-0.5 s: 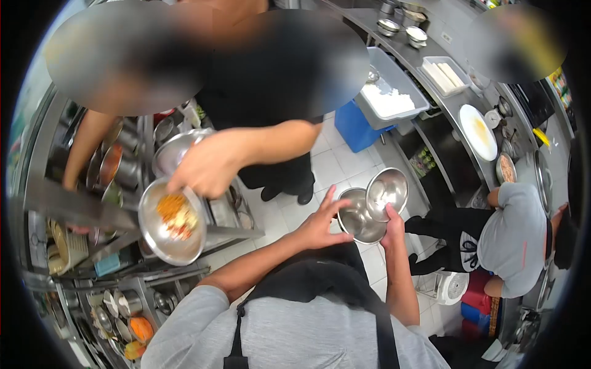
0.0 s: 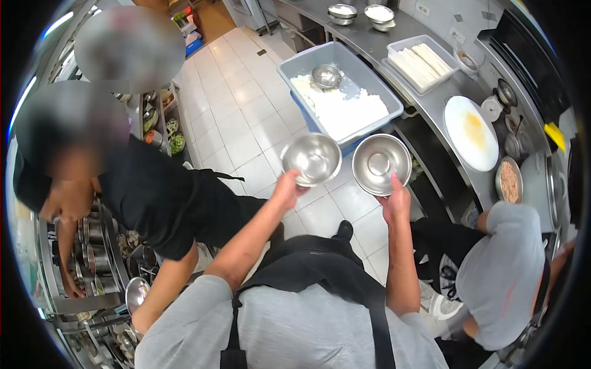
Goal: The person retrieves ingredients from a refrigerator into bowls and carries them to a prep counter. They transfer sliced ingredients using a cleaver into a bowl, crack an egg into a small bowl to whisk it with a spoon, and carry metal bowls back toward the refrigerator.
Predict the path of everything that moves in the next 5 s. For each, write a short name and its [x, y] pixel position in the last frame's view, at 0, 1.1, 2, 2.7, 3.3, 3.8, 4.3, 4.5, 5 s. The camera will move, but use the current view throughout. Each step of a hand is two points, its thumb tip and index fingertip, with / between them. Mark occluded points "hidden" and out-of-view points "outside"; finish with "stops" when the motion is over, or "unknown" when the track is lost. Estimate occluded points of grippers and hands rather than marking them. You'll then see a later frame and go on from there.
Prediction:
larger steel bowl: [311, 159] [233, 54] hidden [179, 35] [179, 32] [179, 21] [186, 11] [190, 10] [198, 4]
smaller steel bowl: [381, 164] [283, 48] [270, 48] [215, 18] [181, 31] [181, 20] [188, 10] [192, 9] [199, 4]
left hand: [298, 172]/[303, 169] [225, 62]/[230, 63] [192, 101]/[194, 104] [175, 37]/[176, 39] [176, 33]/[178, 34] [176, 22]/[178, 23] [182, 12]/[184, 13] [187, 11]/[189, 12] [194, 4]/[196, 6]
right hand: [392, 174]/[384, 173] [287, 48]/[289, 52] [269, 51]/[270, 52] [217, 13]/[219, 18] [223, 24]/[224, 24] [218, 23]/[219, 23] outside stops

